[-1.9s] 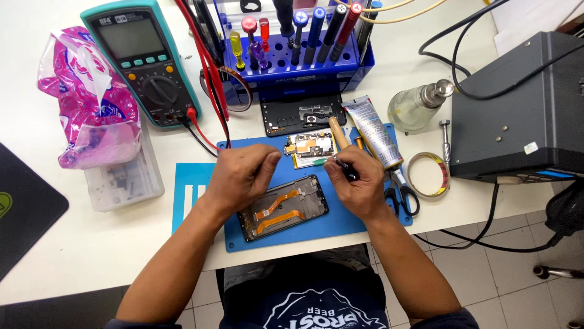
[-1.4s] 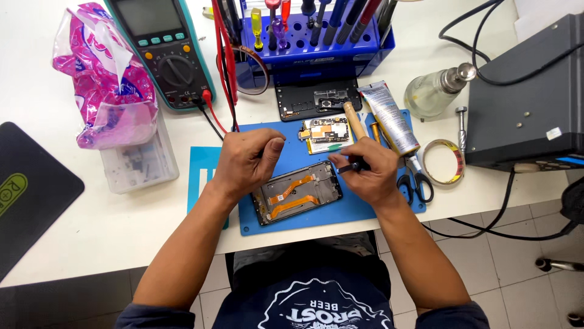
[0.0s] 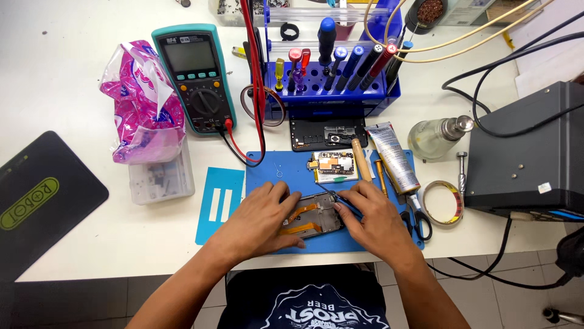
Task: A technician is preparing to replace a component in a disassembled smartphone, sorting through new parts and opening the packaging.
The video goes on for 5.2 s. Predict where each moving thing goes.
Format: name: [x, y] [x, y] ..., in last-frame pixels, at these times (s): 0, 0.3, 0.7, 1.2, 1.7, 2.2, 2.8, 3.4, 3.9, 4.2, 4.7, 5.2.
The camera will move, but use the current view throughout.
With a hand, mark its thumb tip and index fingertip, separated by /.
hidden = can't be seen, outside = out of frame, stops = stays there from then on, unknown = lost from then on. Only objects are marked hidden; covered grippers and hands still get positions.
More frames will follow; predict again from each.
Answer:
blue metal tweezers: [345, 203] [346, 197] [365, 171] [330, 155] [325, 162] [321, 165] [320, 164] [332, 182] [328, 200] [329, 204] [339, 200] [343, 187]
tiny flex cable part: hidden hidden hidden hidden hidden hidden hidden [307, 155] [299, 170] [301, 174] [310, 167] [319, 158]
left hand: [305, 246]/[298, 199] [297, 245]/[296, 199] [302, 235]/[302, 191] [303, 196]/[301, 178] [302, 193]/[300, 179] [302, 192]/[300, 179] [301, 193]/[301, 179] [291, 173]/[295, 157] [291, 159]/[304, 164] [300, 166]/[304, 168] [297, 152]/[301, 150] [296, 158]/[300, 155]
right hand: [337, 203]/[336, 195] [345, 203]/[343, 195] [338, 171]/[344, 168] [316, 156]/[323, 150] [311, 162]/[316, 157] [309, 163]/[310, 159] [309, 162]/[310, 157] [317, 181]/[319, 174] [321, 210]/[324, 204] [324, 213]/[325, 208] [333, 207]/[334, 200] [335, 191]/[337, 183]

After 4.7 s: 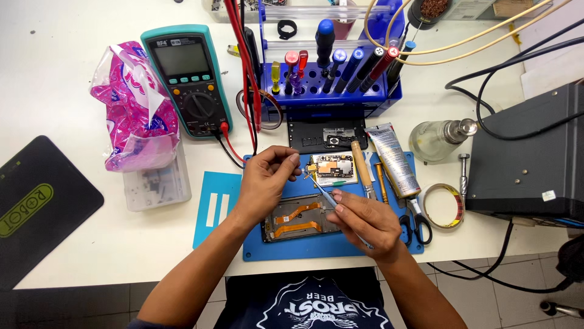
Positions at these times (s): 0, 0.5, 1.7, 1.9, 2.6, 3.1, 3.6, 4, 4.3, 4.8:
blue metal tweezers: [338, 208] [342, 194] [341, 209] [342, 210] [351, 213] [349, 212] [351, 210] [358, 201] [367, 200] [360, 194]
tiny flex cable part: [308, 174] [317, 164] [310, 174] [311, 175] [313, 176] [311, 177] [310, 179] [311, 177] [309, 175] [295, 174]
left hand: [296, 157]/[299, 154] [294, 163]/[298, 159] [300, 170]/[315, 178] [301, 170]/[315, 178] [309, 178]/[317, 177] [308, 181]/[316, 180] [307, 183]/[316, 183] [310, 184]/[318, 185] [304, 180]/[313, 180] [289, 177]/[298, 183]
right hand: [332, 214]/[333, 209] [334, 198]/[336, 190] [337, 216]/[339, 213] [335, 216]/[337, 213] [343, 221]/[352, 211] [339, 218]/[349, 208] [348, 216]/[351, 206] [359, 204]/[358, 197] [369, 203]/[367, 197] [361, 192]/[355, 188]

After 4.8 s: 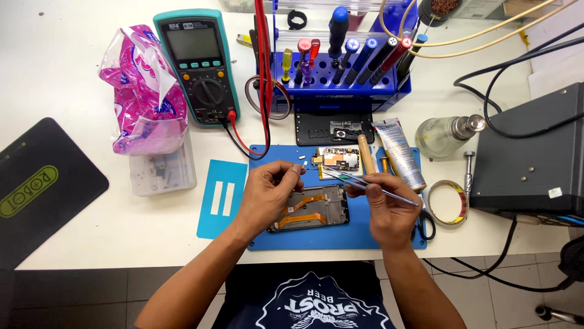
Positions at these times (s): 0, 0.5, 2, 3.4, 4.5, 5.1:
blue metal tweezers: [370, 186] [366, 183] [338, 179] [202, 193] [179, 168] [142, 163]
tiny flex cable part: [304, 165] [298, 170] [317, 184] [299, 179] stops
pink tissue pack: [145, 90] [145, 90] [145, 90] [145, 90] [152, 132] [87, 147]
translucent plastic parts box: [162, 162] [162, 162] [162, 162] [168, 176] [172, 210] [167, 197]
left hand: [299, 168]/[307, 174] [290, 166]/[298, 180] [311, 182]/[311, 196] [186, 198]/[155, 174] [217, 226]/[199, 207] [213, 226]/[196, 208]
right hand: [370, 184]/[364, 181] [368, 176]/[359, 176] [330, 178]/[328, 184] [212, 191]/[189, 164] [169, 182]/[168, 153] [127, 182]/[100, 127]

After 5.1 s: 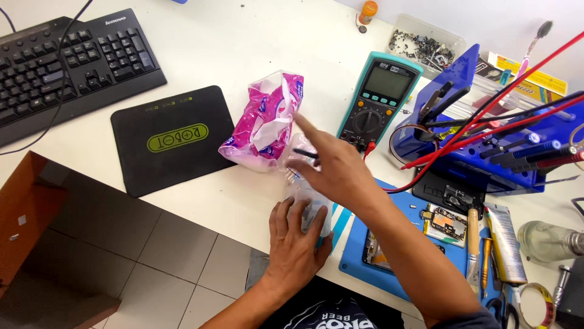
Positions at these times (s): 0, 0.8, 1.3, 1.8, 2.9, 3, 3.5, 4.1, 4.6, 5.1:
blue metal tweezers: [308, 154] [312, 181] [314, 168] [340, 222] hidden hidden [322, 226] [329, 221] [313, 232] [404, 237]
translucent plastic parts box: [308, 190] [333, 204] [325, 213] [338, 198] [327, 201] [326, 202] [329, 208] [335, 201] [329, 200] [328, 205]
clear bag of cotton swabs: [294, 163] [308, 178] [292, 153] [297, 150] stops
left hand: [329, 231]/[323, 210] [339, 249]/[330, 218] [348, 251]/[331, 220] [307, 203]/[305, 185] [301, 197]/[300, 203] [300, 198]/[298, 203] [311, 202]/[301, 207] [302, 188]/[301, 206] [298, 191]/[301, 192] [297, 192]/[293, 187]
right hand: [288, 165]/[292, 113] [318, 177]/[310, 174] [331, 160]/[300, 145] [336, 226]/[338, 193] [294, 248]/[316, 191] [297, 247]/[315, 192] [301, 254]/[323, 190] [310, 246]/[331, 187] [301, 248]/[303, 195] [394, 238]/[397, 204]

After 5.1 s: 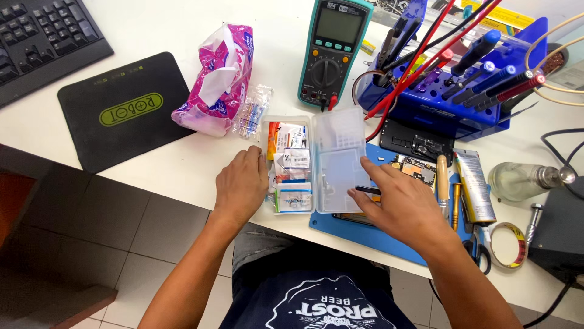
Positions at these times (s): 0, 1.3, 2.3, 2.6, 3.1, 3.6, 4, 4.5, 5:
blue metal tweezers: [370, 190] [367, 170] [308, 129] [308, 128] [309, 125] [309, 124] [310, 124] [310, 125] [313, 120]
bunch of small spare-part packets: [294, 163] [282, 141] [290, 141] [291, 142] [295, 147] stops
left hand: [261, 157]/[260, 155] [282, 143]/[281, 139] [268, 151]/[284, 142] [273, 152]/[286, 141] [269, 150]/[280, 142] [273, 152]/[278, 148] [275, 152]/[279, 149] [275, 154]/[279, 151] [262, 152]/[261, 147]
right hand: [359, 191]/[362, 159] [350, 155]/[349, 133] [295, 139]/[287, 133] [293, 141]/[288, 140] [294, 143]/[294, 145] [294, 142]/[289, 142] [294, 143]/[288, 142] [294, 142]/[289, 143] [298, 131]/[289, 138]

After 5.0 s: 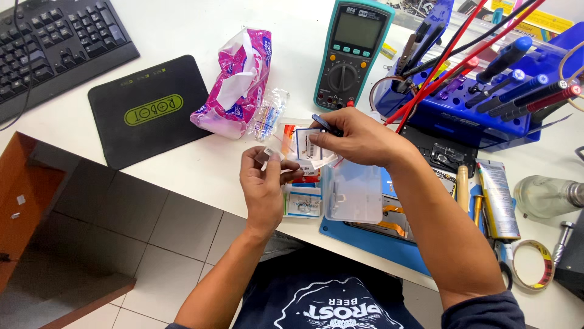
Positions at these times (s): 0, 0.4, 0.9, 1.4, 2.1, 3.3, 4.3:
blue metal tweezers: [328, 125] [327, 132] [326, 129] [326, 128] [322, 134] [340, 131] [319, 136]
bunch of small spare-part packets: [310, 149] [311, 158] [310, 157] [309, 157] [309, 156] [294, 151] [299, 157]
left hand: [275, 155]/[275, 150] [284, 162]/[296, 157] [298, 162]/[300, 161] [294, 163]/[296, 159] [291, 162]/[298, 154] [279, 158]/[284, 154] [302, 164]/[299, 161]
right hand: [312, 136]/[303, 143] [308, 154]/[307, 158] [309, 144]/[305, 153] [309, 139]/[306, 150] [313, 150]/[302, 136] [333, 155]/[312, 125] [306, 152]/[296, 132]

